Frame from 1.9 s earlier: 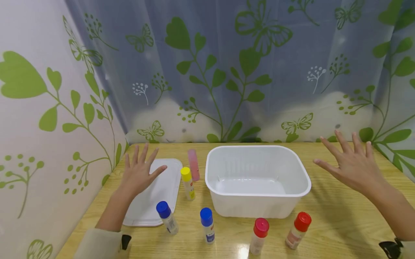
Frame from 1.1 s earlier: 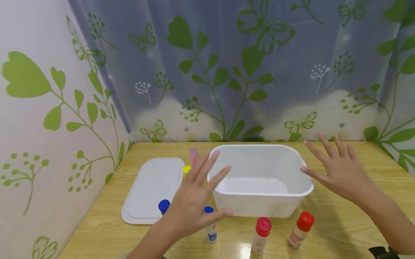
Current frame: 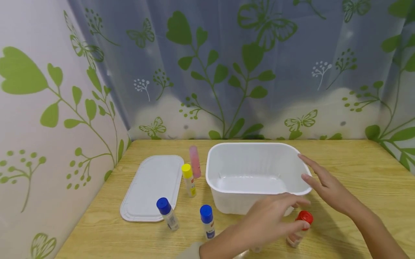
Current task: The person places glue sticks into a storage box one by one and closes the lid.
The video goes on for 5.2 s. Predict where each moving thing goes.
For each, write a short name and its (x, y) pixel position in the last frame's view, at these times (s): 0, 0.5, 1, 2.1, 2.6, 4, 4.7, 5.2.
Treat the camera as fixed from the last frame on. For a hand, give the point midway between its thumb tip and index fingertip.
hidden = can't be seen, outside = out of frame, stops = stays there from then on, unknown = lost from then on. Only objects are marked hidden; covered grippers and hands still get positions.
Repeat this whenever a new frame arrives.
red-capped glue stick: (300, 229) (300, 229) (299, 230) (289, 203) (272, 175) (223, 173) (224, 181) (227, 184)
left hand: (305, 209) (306, 216) (303, 215) (290, 182) (272, 154) (225, 157) (227, 171) (230, 178)

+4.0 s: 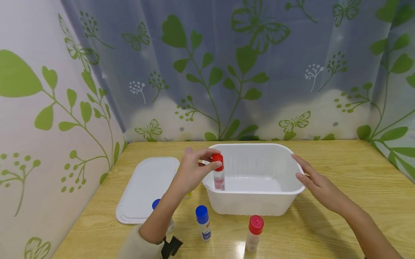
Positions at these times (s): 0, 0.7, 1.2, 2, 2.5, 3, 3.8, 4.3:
red-capped glue stick: (219, 173) (220, 182) (223, 185) (224, 185) (220, 185) stops
left hand: (220, 158) (222, 172) (225, 178) (226, 181) (226, 181) (228, 173) (261, 211) (259, 217)

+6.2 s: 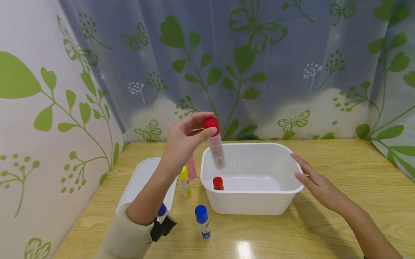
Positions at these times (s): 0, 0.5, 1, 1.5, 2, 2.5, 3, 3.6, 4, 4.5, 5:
crimson-capped glue stick: (215, 142) (214, 151) (215, 160) (216, 165) (218, 169) stops
left hand: (214, 124) (214, 133) (216, 145) (217, 151) (221, 160) (223, 164) (222, 166) (222, 167) (222, 164) (218, 160) (206, 194)

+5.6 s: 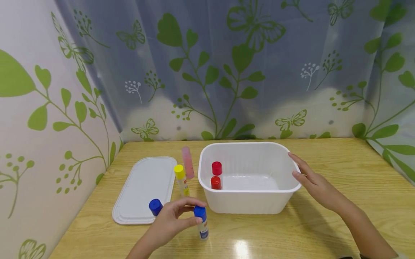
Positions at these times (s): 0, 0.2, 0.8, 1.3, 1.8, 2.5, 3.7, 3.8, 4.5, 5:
blue-capped glue stick: (202, 222) (202, 222) (212, 216) (223, 206) (236, 195) (249, 171) (266, 172) (266, 173) (269, 181) (270, 182)
left hand: (204, 206) (205, 205) (214, 198) (227, 186) (240, 174) (251, 148) (271, 156) (271, 158) (273, 171) (273, 176)

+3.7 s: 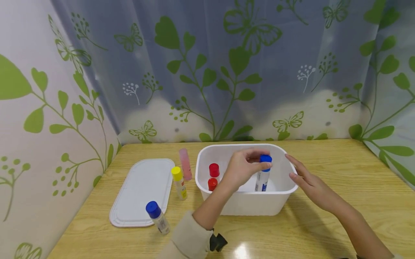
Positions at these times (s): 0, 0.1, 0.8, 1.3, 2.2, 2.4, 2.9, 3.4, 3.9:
blue-capped glue stick: (263, 173) (263, 175) (266, 182) stops
left hand: (268, 157) (268, 159) (270, 173) (270, 178) (272, 175) (271, 171) (237, 169) (170, 180) (160, 196)

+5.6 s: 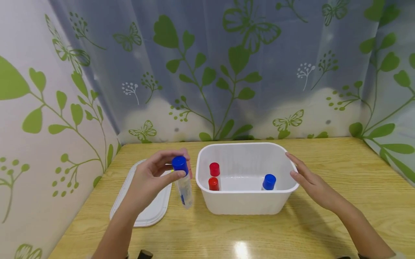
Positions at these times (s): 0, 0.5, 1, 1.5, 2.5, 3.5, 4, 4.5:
blue-capped glue stick: (184, 182) (204, 168) (223, 154) (239, 149) (252, 166) (251, 176) (251, 179) (251, 180)
left hand: (185, 162) (206, 149) (224, 134) (241, 130) (256, 151) (255, 165) (254, 170) (254, 172)

